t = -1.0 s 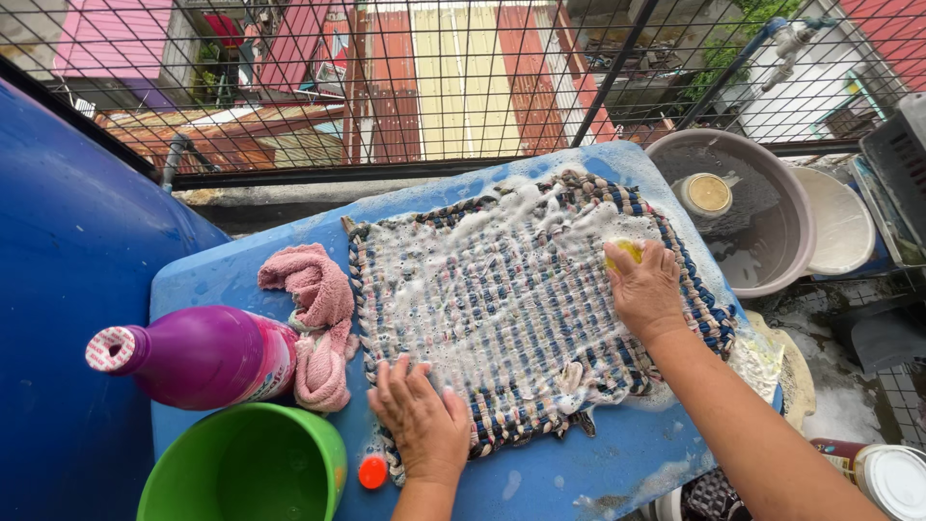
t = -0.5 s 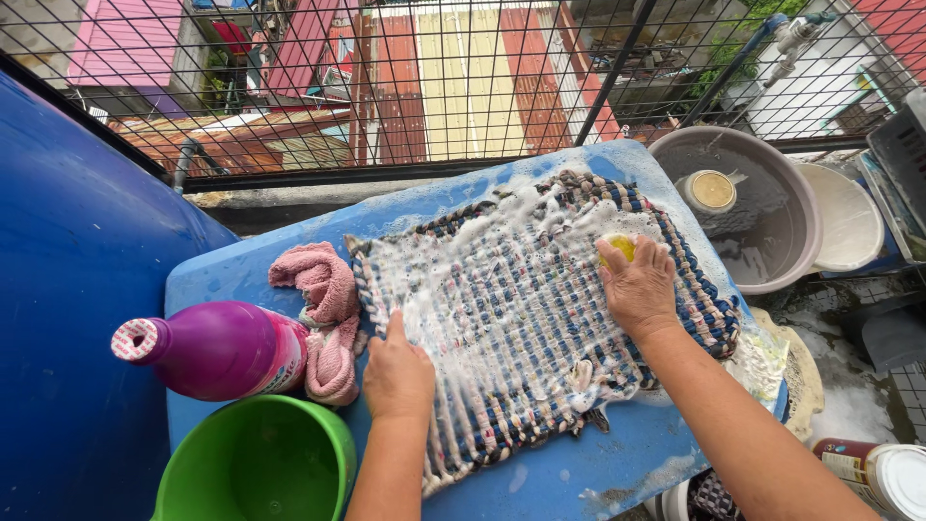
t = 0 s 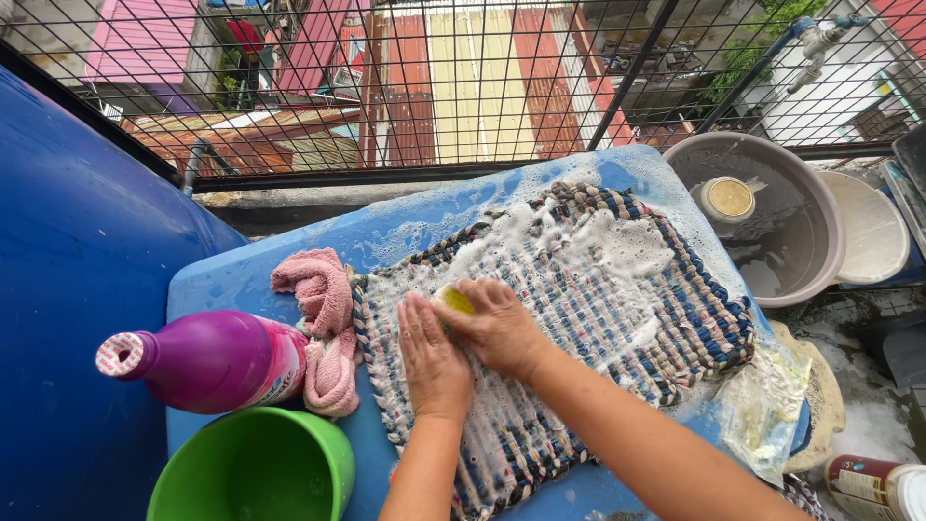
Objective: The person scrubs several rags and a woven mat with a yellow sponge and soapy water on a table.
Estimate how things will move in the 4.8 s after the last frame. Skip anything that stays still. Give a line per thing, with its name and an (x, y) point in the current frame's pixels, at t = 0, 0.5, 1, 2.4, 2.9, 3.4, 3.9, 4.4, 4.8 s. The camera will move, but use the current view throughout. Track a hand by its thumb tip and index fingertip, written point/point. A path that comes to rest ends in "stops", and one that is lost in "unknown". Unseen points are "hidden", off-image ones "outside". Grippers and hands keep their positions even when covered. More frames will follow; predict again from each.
yellow scrubbing sponge: (456, 300) (426, 266) (417, 274) (539, 323) (551, 322) (548, 312) (560, 250) (390, 276) (424, 420)
multicolored woven mat: (543, 330) (536, 318) (539, 316) (540, 325) (543, 326) (542, 325) (540, 315) (559, 315) (559, 315)
left hand: (452, 330)/(417, 295) (454, 330)/(419, 294) (458, 325)/(421, 290) (455, 325)/(422, 293) (455, 323)/(423, 292) (456, 315)/(426, 282) (466, 376)/(423, 341) (427, 458)/(377, 418) (415, 457)/(364, 412)
right hand: (459, 329)/(433, 305) (424, 296)/(409, 274) (426, 292)/(402, 278) (536, 343)/(514, 319) (547, 345)/(529, 321) (543, 340)/(524, 313) (555, 274)/(539, 241) (406, 307)/(364, 289) (455, 450)/(402, 439)

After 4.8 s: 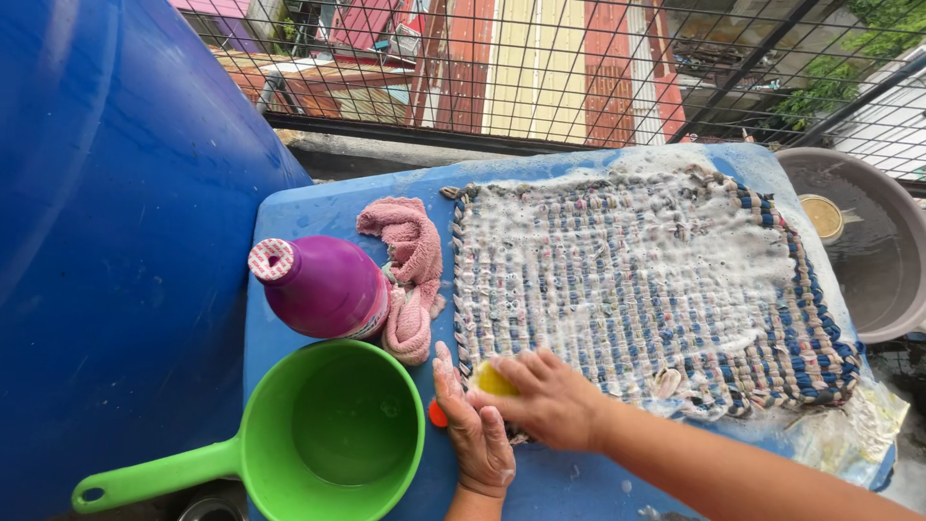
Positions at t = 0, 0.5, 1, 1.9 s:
yellow scrubbing sponge: (495, 379) (534, 381) (538, 366) (553, 331)
left hand: (489, 412)/(437, 361) (507, 404)/(458, 349) (524, 404)/(489, 352) (479, 405)/(465, 393)
right hand: (515, 415)/(469, 394) (542, 416)/(510, 390) (535, 393)/(514, 363) (444, 321)/(424, 298)

